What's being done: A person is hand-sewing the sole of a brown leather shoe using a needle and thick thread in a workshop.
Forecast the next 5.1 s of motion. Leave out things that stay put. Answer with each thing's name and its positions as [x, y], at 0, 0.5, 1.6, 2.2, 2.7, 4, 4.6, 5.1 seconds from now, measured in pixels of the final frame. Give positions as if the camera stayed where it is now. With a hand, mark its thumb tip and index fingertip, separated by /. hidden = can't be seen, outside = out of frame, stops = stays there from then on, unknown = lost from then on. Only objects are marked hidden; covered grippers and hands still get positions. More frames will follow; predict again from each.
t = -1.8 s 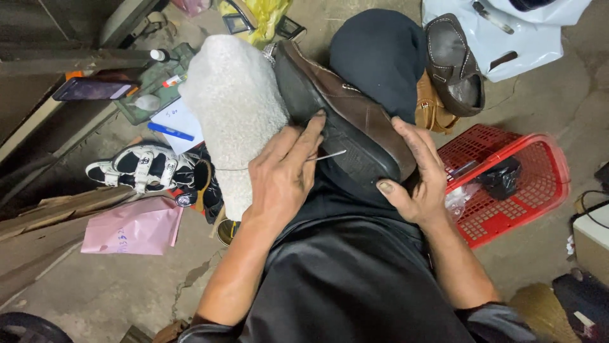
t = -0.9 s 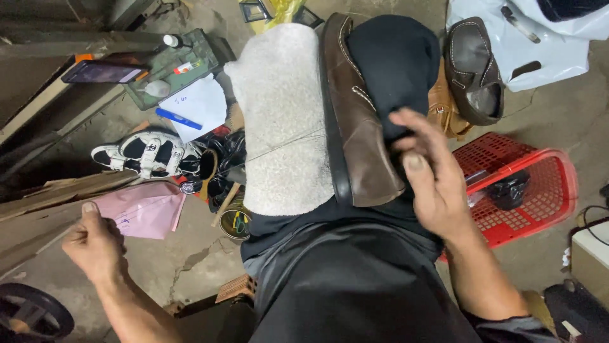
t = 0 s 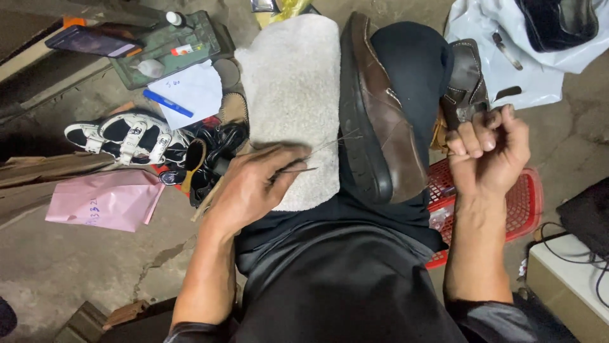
brown leather shoe with black sole: [379, 116] [379, 116] [395, 125] [399, 127] [403, 125] [390, 122] [347, 121] [307, 113]
metal sewing needle (awl): [297, 171] [293, 191] [359, 169] [419, 168] [419, 166] [371, 168] hidden hidden
thick dark thread: [328, 143] [329, 158] [316, 134] [316, 134] [316, 134] [316, 134] [392, 168] [352, 144]
left hand: [304, 169]/[309, 153] [291, 178]/[317, 165] [329, 201]/[339, 179] [373, 195]/[407, 173] [375, 194]/[407, 170] [346, 198]/[373, 166] [289, 147]/[306, 135] [264, 131]/[269, 128]
right hand: [506, 110]/[496, 128] [533, 121]/[528, 136] [455, 149]/[451, 154] [459, 137]/[459, 151] [456, 139]/[456, 151] [402, 193]/[396, 177] [441, 151]/[420, 149] [380, 139]/[384, 141]

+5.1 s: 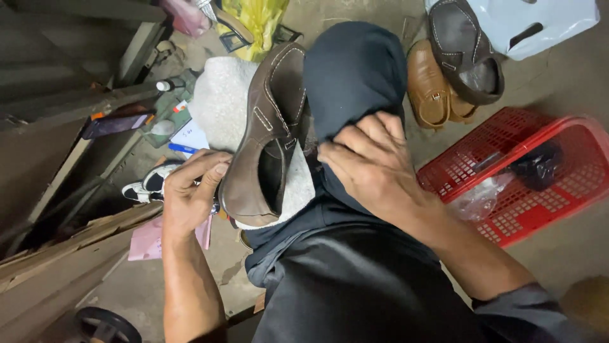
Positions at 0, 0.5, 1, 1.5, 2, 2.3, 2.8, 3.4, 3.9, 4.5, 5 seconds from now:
brown leather shoe with black sole: [266, 135] [297, 134] [304, 132] [307, 134] [305, 133] [310, 137] [300, 136] [314, 136] [302, 129] [311, 130] [310, 131]
metal sewing needle (awl): hidden [262, 157] [261, 166] [262, 165] [263, 165] [272, 172] [247, 188] [264, 187] [282, 172] [295, 236] [283, 187]
thick dark thread: [309, 154] [347, 172] [269, 149] [271, 148] [267, 149] [255, 157] [254, 170] [260, 158] [248, 161] [243, 166] [243, 166]
left hand: [225, 164]/[232, 160] [251, 165]/[259, 157] [250, 170]/[263, 165] [251, 170]/[267, 166] [247, 172]/[263, 174] [275, 182]/[280, 174] [264, 194]/[238, 194] [275, 196]/[250, 200] [278, 173]/[276, 159] [297, 214]/[278, 245] [272, 182]/[265, 208]
right hand: [320, 147]/[323, 149] [370, 165]/[362, 153] [315, 154]/[307, 145] [311, 166]/[314, 161] [338, 172]/[322, 159] [351, 171]/[333, 166] [332, 171]/[319, 162] [461, 127]/[451, 124] [275, 238]/[288, 182] [315, 208]/[317, 165] [328, 207]/[333, 156]

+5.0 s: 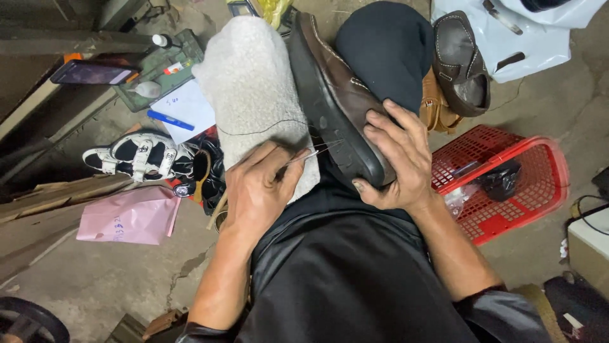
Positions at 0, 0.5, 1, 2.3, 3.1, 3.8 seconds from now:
brown leather shoe with black sole: [338, 105] [342, 101] [340, 104] [345, 104] [354, 106] [360, 114]
metal sewing needle (awl): [308, 155] [335, 154] [50, 241] [310, 175] [319, 183] [367, 160]
thick dark thread: [271, 127] [273, 126] [277, 149] [268, 158] [272, 155] [272, 155]
left hand: [298, 149]/[286, 176] [328, 138]/[334, 134] [73, 228]/[82, 235] [300, 172]/[321, 145] [324, 168]/[340, 147] [342, 195]/[352, 168]
right hand: [351, 181]/[364, 130] [354, 179]/[369, 128] [330, 194]/[361, 120] [505, 85]/[500, 98] [396, 187]/[399, 149] [442, 152]/[413, 136]

